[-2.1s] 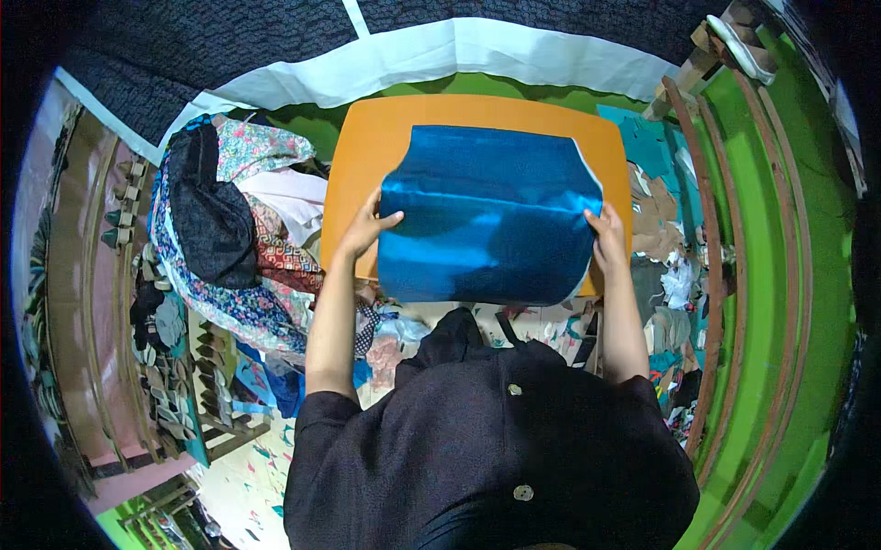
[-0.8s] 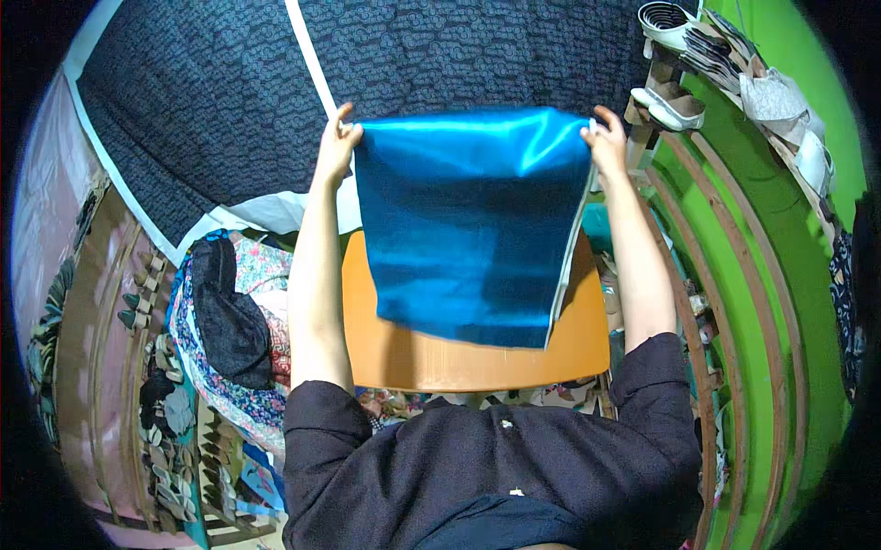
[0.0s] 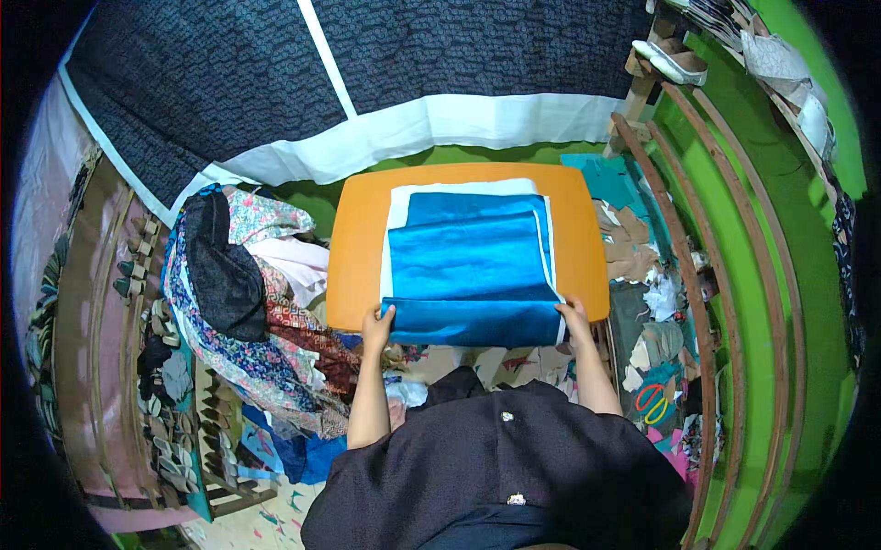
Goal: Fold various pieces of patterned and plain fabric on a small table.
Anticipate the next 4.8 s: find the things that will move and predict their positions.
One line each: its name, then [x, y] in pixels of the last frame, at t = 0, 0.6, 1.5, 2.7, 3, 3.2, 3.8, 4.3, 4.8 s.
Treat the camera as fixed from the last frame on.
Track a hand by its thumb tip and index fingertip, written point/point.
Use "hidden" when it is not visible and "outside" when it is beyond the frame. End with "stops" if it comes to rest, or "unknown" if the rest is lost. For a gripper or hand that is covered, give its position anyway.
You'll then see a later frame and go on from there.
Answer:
shiny blue satin fabric: [471, 267] [462, 282] [474, 261] [464, 261] [467, 263] [468, 270] [470, 290] [466, 293] [466, 284]
left hand: [383, 311]/[374, 310] [401, 303]/[389, 310] [409, 265]/[391, 248] [406, 341]/[407, 318] [392, 346]/[392, 327] [388, 346]/[386, 327] [396, 268]/[390, 255] [403, 265]/[396, 254] [455, 282]/[453, 260]
right hand: [550, 300]/[558, 290] [537, 312]/[558, 295] [537, 282]/[549, 269] [520, 340]/[511, 319] [526, 332]/[519, 321] [534, 331]/[527, 320] [545, 279]/[557, 264] [525, 264]/[532, 244] [472, 286]/[473, 262]

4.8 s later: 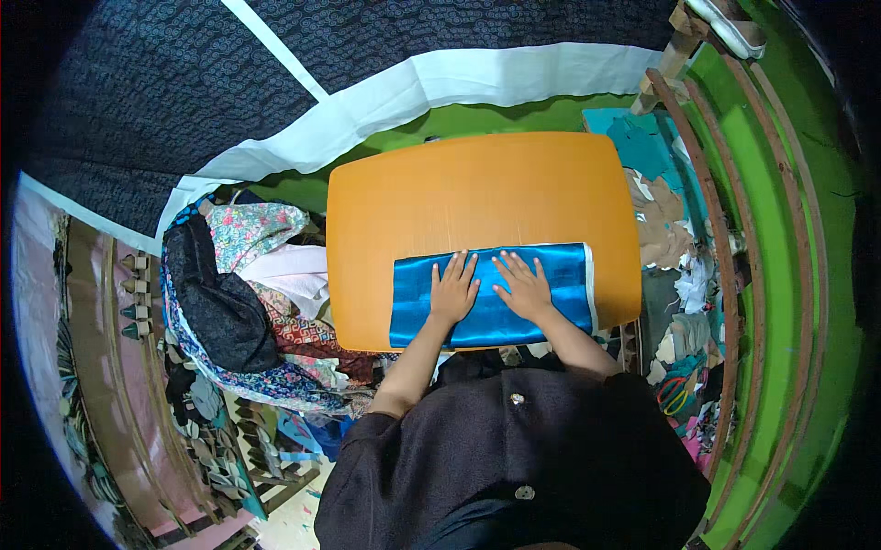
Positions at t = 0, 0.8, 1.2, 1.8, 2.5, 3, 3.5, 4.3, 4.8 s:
shiny blue satin fabric: [490, 296] [490, 296] [503, 294] [499, 285] [487, 234] [499, 171] [502, 264] [504, 251] [507, 252]
left hand: [478, 283]/[475, 257] [467, 258]/[457, 240] [494, 267]/[496, 254] [479, 259]/[478, 250] [434, 211]/[438, 216] [433, 153]/[430, 151] [449, 305]/[447, 315] [472, 287]/[460, 282] [467, 271]/[449, 270]
right hand: [497, 289]/[498, 260] [549, 261]/[562, 238] [550, 266]/[563, 241] [575, 287]/[601, 277] [531, 243]/[521, 237] [570, 155]/[557, 153] [561, 287]/[568, 306] [561, 285]/[566, 281] [539, 256]/[553, 253]

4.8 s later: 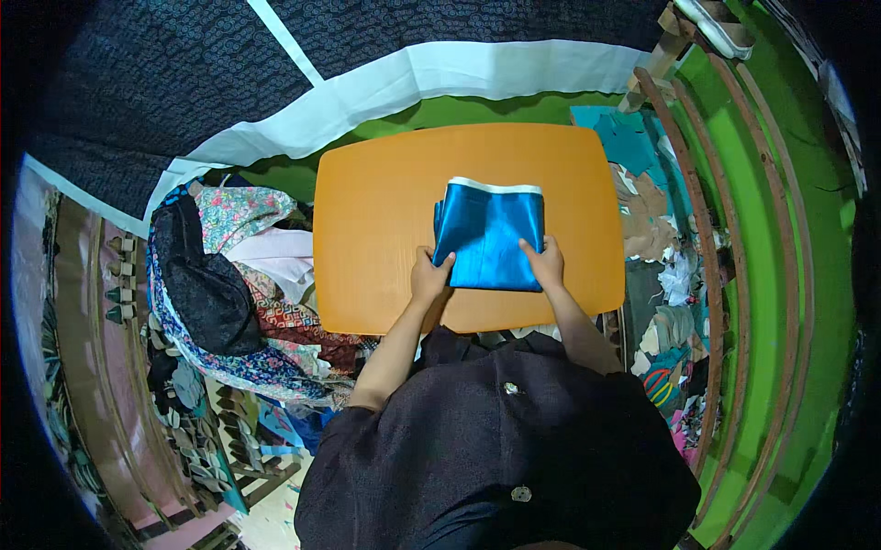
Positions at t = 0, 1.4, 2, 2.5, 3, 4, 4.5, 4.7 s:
shiny blue satin fabric: [491, 236] [477, 238] [481, 246] [543, 258] [705, 276] hidden hidden hidden
left hand: [451, 257]/[433, 256] [451, 233]/[436, 216] [446, 254]/[431, 254] [486, 253]/[485, 255] [625, 238]/[608, 177] unknown
right hand: [523, 243]/[537, 242] [504, 252]/[516, 216] [518, 264]/[535, 257] [584, 301]/[597, 291] [699, 373]/[702, 358] unknown

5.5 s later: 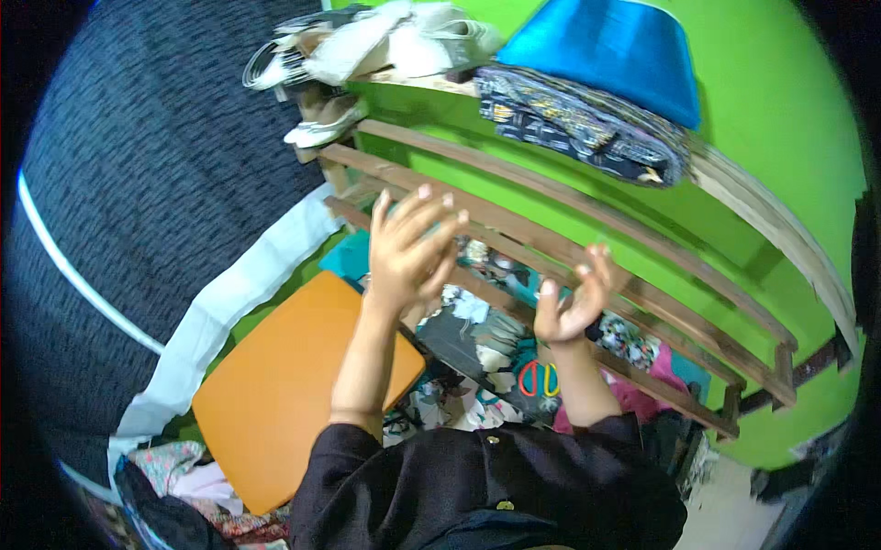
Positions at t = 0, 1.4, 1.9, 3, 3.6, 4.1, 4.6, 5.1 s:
navy floral fabric: outside outside outside [149, 545] hidden outside outside hidden
black fabric: [158, 520] [158, 520] [158, 520] [162, 506] [186, 516] [185, 502] [181, 502] [175, 509]
left hand: [446, 248]/[462, 221] [243, 546]/[235, 547] outside outside unknown
right hand: [549, 285]/[578, 264] [286, 500]/[275, 495] [219, 529]/[213, 528] [177, 491]/[169, 494] [179, 516]/[154, 489] [170, 492]/[164, 462] [185, 504]/[168, 481] [178, 501]/[157, 478]

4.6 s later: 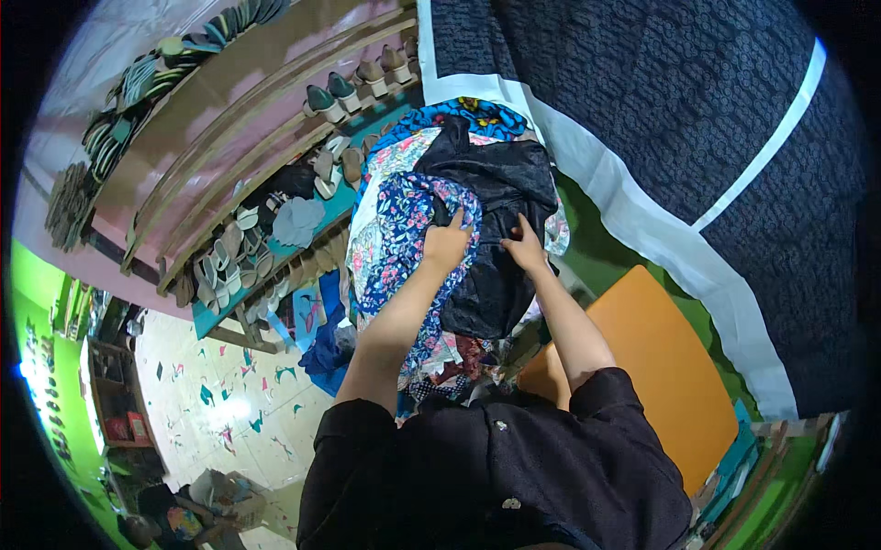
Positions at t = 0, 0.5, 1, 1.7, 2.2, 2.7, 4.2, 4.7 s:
navy floral fabric: [410, 247] [395, 269] [422, 363] [517, 509] outside outside [682, 469] [638, 454]
black fabric: [496, 227] [485, 222] [475, 235] stops
left hand: [466, 246]/[470, 229] [300, 227]/[305, 216] [397, 312]/[404, 306] [475, 421]/[475, 410] [644, 518]/[647, 510] outside [680, 287]/[682, 272] [610, 349]/[601, 336]
right hand: [501, 246]/[525, 212] [506, 241]/[532, 204] [442, 368]/[453, 314] [602, 470]/[598, 459] [667, 515]/[677, 505] [609, 517]/[622, 511] [774, 491]/[784, 483] [642, 474]/[663, 460]

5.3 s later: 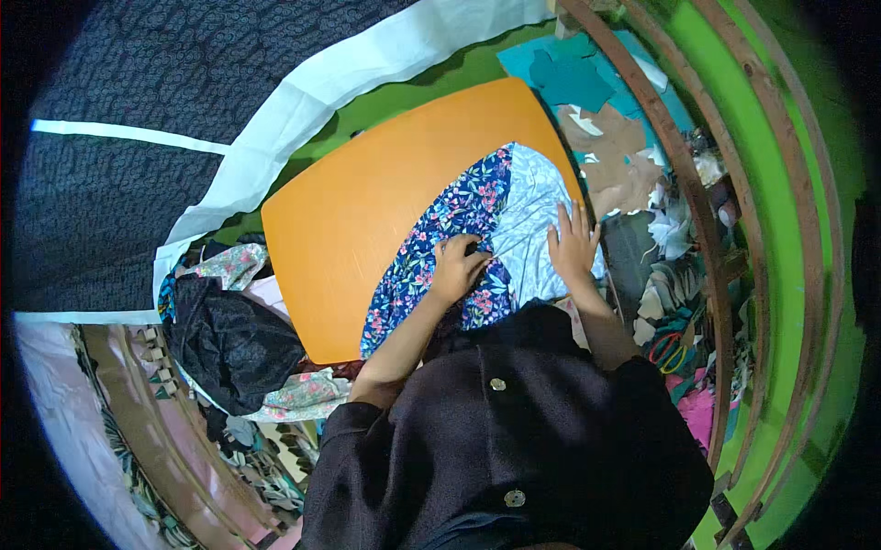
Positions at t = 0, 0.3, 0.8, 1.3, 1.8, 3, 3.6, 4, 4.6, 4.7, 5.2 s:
navy floral fabric: [468, 241] [473, 243] [480, 251] [482, 255] [449, 263] [420, 264] [394, 271] [407, 273] [418, 266] [417, 268] [410, 263]
left hand: [485, 263]/[487, 255] [480, 284]/[481, 277] [470, 267]/[468, 238] [461, 279]/[461, 270] [355, 215]/[360, 200] [444, 269]/[450, 244] [202, 199]/[209, 196] [211, 269]/[215, 264] [429, 288]/[439, 276] [406, 276]/[415, 273] [449, 295]/[439, 250]
right hand: [553, 229]/[561, 206] [542, 225]/[549, 205] [503, 270]/[496, 264] [523, 284]/[524, 286] [482, 304]/[489, 290] [444, 265]/[448, 260] [504, 298]/[517, 302] [534, 286]/[540, 272] [473, 303]/[479, 287] [494, 299]/[500, 286] [474, 273]/[475, 276]

